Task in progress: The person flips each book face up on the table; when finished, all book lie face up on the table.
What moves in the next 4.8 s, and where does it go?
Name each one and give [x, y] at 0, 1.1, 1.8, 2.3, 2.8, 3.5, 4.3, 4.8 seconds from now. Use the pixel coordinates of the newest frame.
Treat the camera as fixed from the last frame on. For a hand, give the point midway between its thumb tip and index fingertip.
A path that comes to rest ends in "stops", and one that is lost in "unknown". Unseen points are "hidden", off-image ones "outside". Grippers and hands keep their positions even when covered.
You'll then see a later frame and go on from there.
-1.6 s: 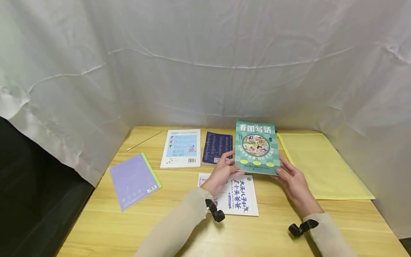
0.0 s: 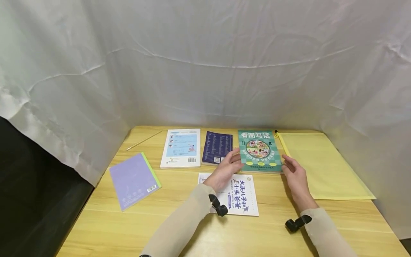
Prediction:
small navy blue book: [218, 148] [218, 148] [218, 149] [220, 150] [221, 146] [223, 146] [224, 158] [225, 160]
left hand: [242, 156] [213, 150] [210, 150] [210, 152] [210, 153] [210, 152] [205, 155] [202, 156]
right hand: [284, 159] [242, 150] [237, 152] [235, 152] [237, 151] [239, 154] [245, 154] [250, 155]

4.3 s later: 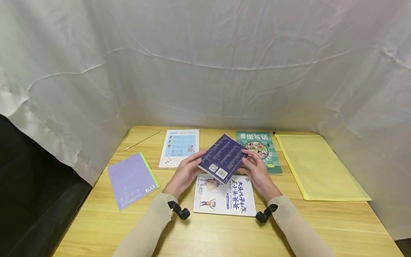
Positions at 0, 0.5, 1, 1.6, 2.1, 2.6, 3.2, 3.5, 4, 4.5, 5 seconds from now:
small navy blue book: [223, 158] [223, 161] [223, 160] [225, 158] [227, 156] [227, 155] [228, 153] [230, 151] [230, 155] stops
right hand: [244, 155] [248, 156] [248, 155] [250, 154] [252, 152] [257, 149] [257, 148] [259, 146] [259, 148] stops

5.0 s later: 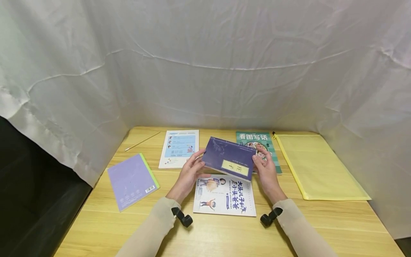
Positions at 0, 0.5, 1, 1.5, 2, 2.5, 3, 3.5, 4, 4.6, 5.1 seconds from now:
small navy blue book: [229, 158] [228, 158] [226, 158] [224, 159] [223, 162] [224, 165] [227, 165] [225, 158] [220, 147] [219, 149] [219, 150]
left hand: [205, 156] [206, 157] [204, 156] [202, 156] [201, 158] [204, 163] [210, 168] [209, 164] [209, 155] stops
right hand: [257, 151] [254, 152] [251, 155] [249, 158] [248, 157] [247, 157] [246, 157] [238, 161] [235, 155] stops

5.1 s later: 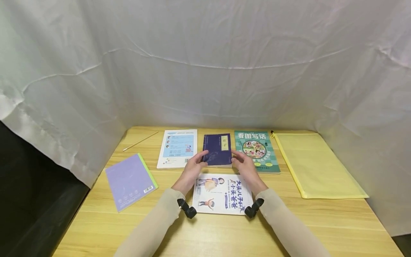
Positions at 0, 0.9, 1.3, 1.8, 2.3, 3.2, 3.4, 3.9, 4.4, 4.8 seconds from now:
white book with sunset cover and light blue back: [178, 148] [178, 148] [179, 148] [178, 147] [180, 150] [179, 143] [183, 146] [190, 152] [196, 160] [197, 164]
left hand: [208, 157] [165, 152] [162, 153] [161, 155] [159, 155] [158, 154] [162, 154] [170, 158] [172, 161] [171, 163]
right hand: [234, 154] [202, 149] [197, 153] [199, 150] [194, 154] [195, 154] [198, 157] [207, 157] [221, 150] [224, 154]

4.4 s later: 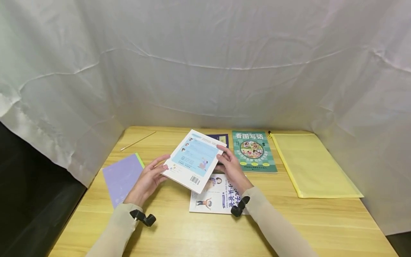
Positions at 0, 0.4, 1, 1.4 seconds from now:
right hand: [218, 150] [222, 154] [230, 153] [234, 153]

